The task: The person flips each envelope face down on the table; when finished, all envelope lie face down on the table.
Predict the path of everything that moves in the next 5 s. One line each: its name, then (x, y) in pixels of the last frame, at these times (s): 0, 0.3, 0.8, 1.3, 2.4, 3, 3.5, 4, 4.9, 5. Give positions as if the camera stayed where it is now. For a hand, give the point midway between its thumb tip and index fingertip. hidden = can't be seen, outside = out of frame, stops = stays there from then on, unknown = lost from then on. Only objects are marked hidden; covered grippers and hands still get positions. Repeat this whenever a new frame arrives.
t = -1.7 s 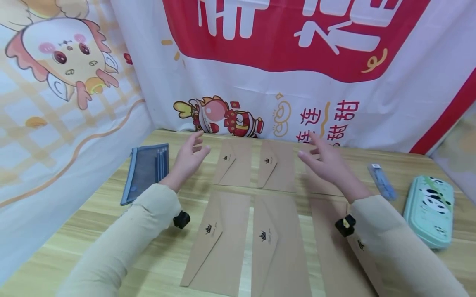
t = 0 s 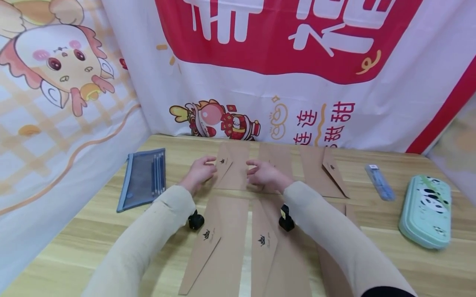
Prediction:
small brown envelope: (231, 166) (230, 165) (223, 163) (219, 158) (230, 153) (232, 155) (232, 151) (232, 154) (234, 138) (234, 137)
left hand: (213, 164) (211, 161) (203, 158) (204, 152) (226, 146) (229, 147) (228, 147) (229, 145) (214, 155) (216, 155)
right hand: (243, 172) (242, 172) (235, 173) (229, 174) (227, 168) (223, 163) (224, 165) (236, 160) (252, 153) (252, 154)

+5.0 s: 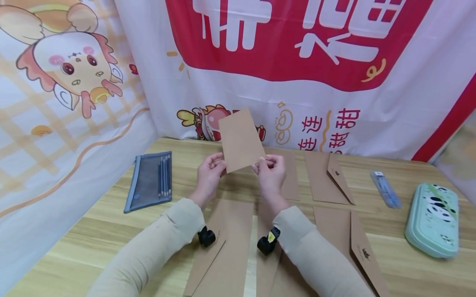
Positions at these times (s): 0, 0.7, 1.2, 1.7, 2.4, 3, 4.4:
small brown envelope: (242, 141) (236, 150) (239, 165) (238, 169) (237, 164) stops
left hand: (222, 158) (214, 161) (216, 174) (216, 178) (219, 172) (253, 173) (264, 180)
right hand: (258, 158) (248, 167) (249, 180) (248, 185) (250, 184) (270, 176) (290, 181)

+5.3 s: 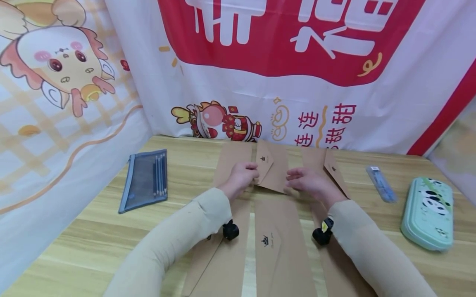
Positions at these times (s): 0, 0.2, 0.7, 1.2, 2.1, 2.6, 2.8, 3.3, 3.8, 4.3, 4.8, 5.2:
small brown envelope: (271, 167) (267, 164) (259, 162) (263, 163) (270, 164) (267, 164) (268, 163) (273, 154) (272, 153) (274, 150) (279, 147) (276, 150)
left hand: (255, 169) (250, 166) (245, 161) (259, 155) (269, 156) (267, 155) (267, 155) (275, 155) (268, 159) (255, 162) (259, 165) (255, 166)
right hand: (282, 178) (277, 179) (265, 181) (262, 181) (267, 167) (260, 166) (262, 165) (273, 166) (284, 162) (289, 166) stops

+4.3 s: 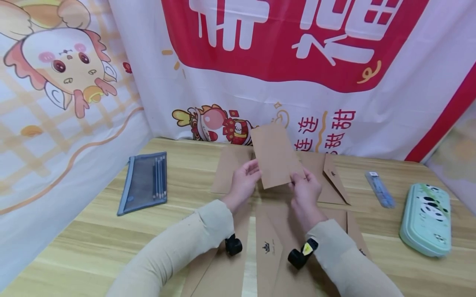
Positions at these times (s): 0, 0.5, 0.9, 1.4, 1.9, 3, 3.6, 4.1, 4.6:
small brown envelope: (276, 154) (281, 151) (278, 154) (281, 166) (278, 173) (274, 172) stops
left hand: (256, 166) (260, 169) (256, 170) (257, 180) (256, 187) (270, 174) (300, 180) (308, 188) (307, 187)
right hand: (290, 170) (290, 171) (289, 172) (294, 181) (291, 187) (309, 177) (340, 177) (344, 186) (341, 186)

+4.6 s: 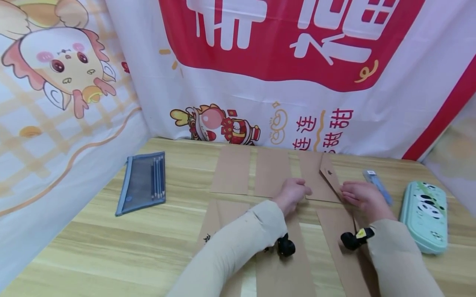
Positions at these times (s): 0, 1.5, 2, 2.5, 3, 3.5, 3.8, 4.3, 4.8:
small brown envelope: (321, 176) (312, 168) (316, 165) (319, 165) (317, 166) (320, 162) (317, 155) (323, 147) (324, 148)
left hand: (305, 186) (310, 163) (316, 164) (317, 163) (317, 163) (307, 160) (295, 164) (301, 167) (305, 171)
right hand: (339, 185) (310, 183) (313, 182) (314, 173) (312, 173) (323, 174) (330, 170) (341, 167) (342, 169)

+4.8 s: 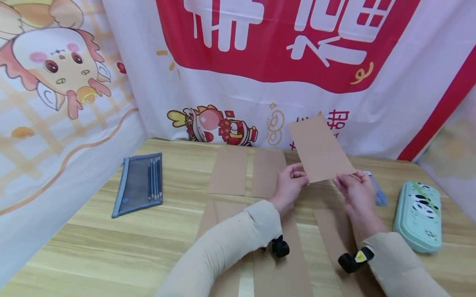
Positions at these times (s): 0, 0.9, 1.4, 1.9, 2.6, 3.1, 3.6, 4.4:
small brown envelope: (321, 149) (321, 168) (319, 176) stops
long brown envelope: (214, 217) (214, 217) (214, 217) (214, 217) (214, 217) (214, 217) (214, 217) (213, 246)
left hand: (302, 172) (304, 183) (301, 187) (302, 189) (283, 167) (244, 181) (203, 200) (198, 206)
right hand: (338, 170) (342, 188) (338, 195) (338, 195) (326, 175) (284, 187) (253, 209) (239, 211)

